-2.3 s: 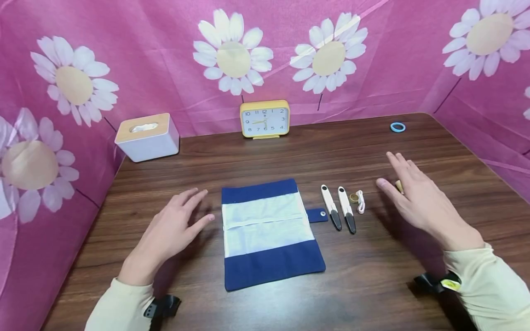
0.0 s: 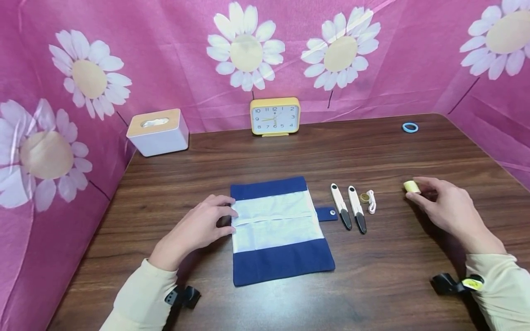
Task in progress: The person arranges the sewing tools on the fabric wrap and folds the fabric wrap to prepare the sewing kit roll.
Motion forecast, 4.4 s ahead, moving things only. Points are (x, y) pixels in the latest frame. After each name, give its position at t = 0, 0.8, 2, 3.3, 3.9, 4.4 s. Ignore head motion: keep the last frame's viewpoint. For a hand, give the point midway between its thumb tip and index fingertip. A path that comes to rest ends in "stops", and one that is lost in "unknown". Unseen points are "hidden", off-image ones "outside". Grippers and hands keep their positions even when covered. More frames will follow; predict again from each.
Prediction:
yellow thread spool: (411, 187) (375, 185) (294, 190) (245, 206) (244, 208) (244, 210)
right hand: (419, 188) (382, 187) (300, 192) (249, 210) (248, 213) (249, 207)

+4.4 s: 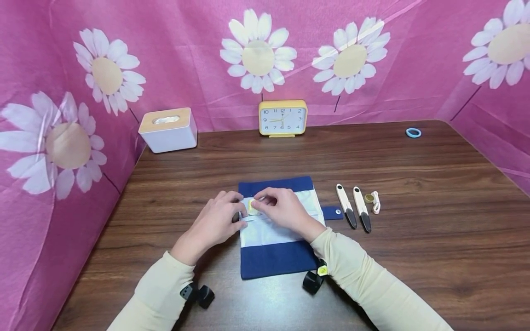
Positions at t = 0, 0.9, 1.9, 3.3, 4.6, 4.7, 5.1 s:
yellow thread spool: (253, 206) (251, 208) (251, 209) (250, 219) stops
right hand: (257, 204) (258, 206) (256, 207) (255, 214) (257, 211) (258, 209) (285, 202)

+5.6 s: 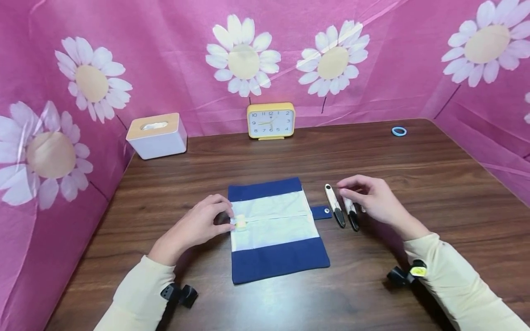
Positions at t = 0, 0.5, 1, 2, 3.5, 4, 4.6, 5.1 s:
white thread snips with black cap: (335, 205) (335, 205) (335, 205) (335, 205) (337, 198) (336, 196) (314, 193) (287, 195)
right hand: (345, 190) (366, 191) (353, 189) (331, 191) (330, 182) (331, 181) (310, 173) (286, 174)

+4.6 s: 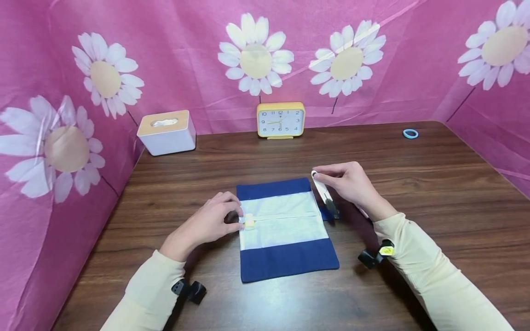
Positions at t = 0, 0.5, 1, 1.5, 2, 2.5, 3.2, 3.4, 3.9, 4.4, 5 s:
white thread snips with black cap: (325, 194) (298, 196) (279, 195) (272, 192) (270, 197) (268, 207) (267, 215) (268, 217) (268, 221) (269, 225) (269, 229)
right hand: (320, 173) (296, 174) (281, 174) (278, 170) (275, 179) (271, 188) (268, 196) (267, 196) (268, 202) (270, 208) (271, 211)

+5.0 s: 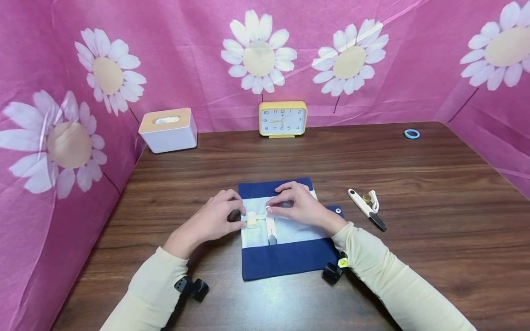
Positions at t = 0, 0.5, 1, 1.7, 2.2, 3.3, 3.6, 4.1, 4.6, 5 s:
white thread snips with black cap: (366, 209) (366, 209) (366, 209) (366, 209) (366, 209) (365, 211) (364, 210) (361, 208) (333, 198) (309, 194)
right hand: (273, 210) (274, 209) (292, 191) (348, 183) (368, 184) (358, 197) (357, 195) (355, 191) (330, 178) (305, 173)

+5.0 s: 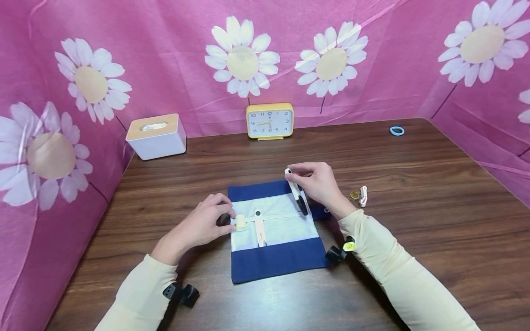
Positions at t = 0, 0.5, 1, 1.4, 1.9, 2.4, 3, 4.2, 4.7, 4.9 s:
white thread snips with black cap: (296, 191) (278, 191) (274, 191) (273, 192) (272, 194) (272, 200) (272, 203) (271, 209) (272, 216) (272, 219)
right hand: (292, 172) (278, 171) (276, 170) (275, 173) (274, 175) (272, 181) (275, 188) (274, 196) (273, 202) (275, 205)

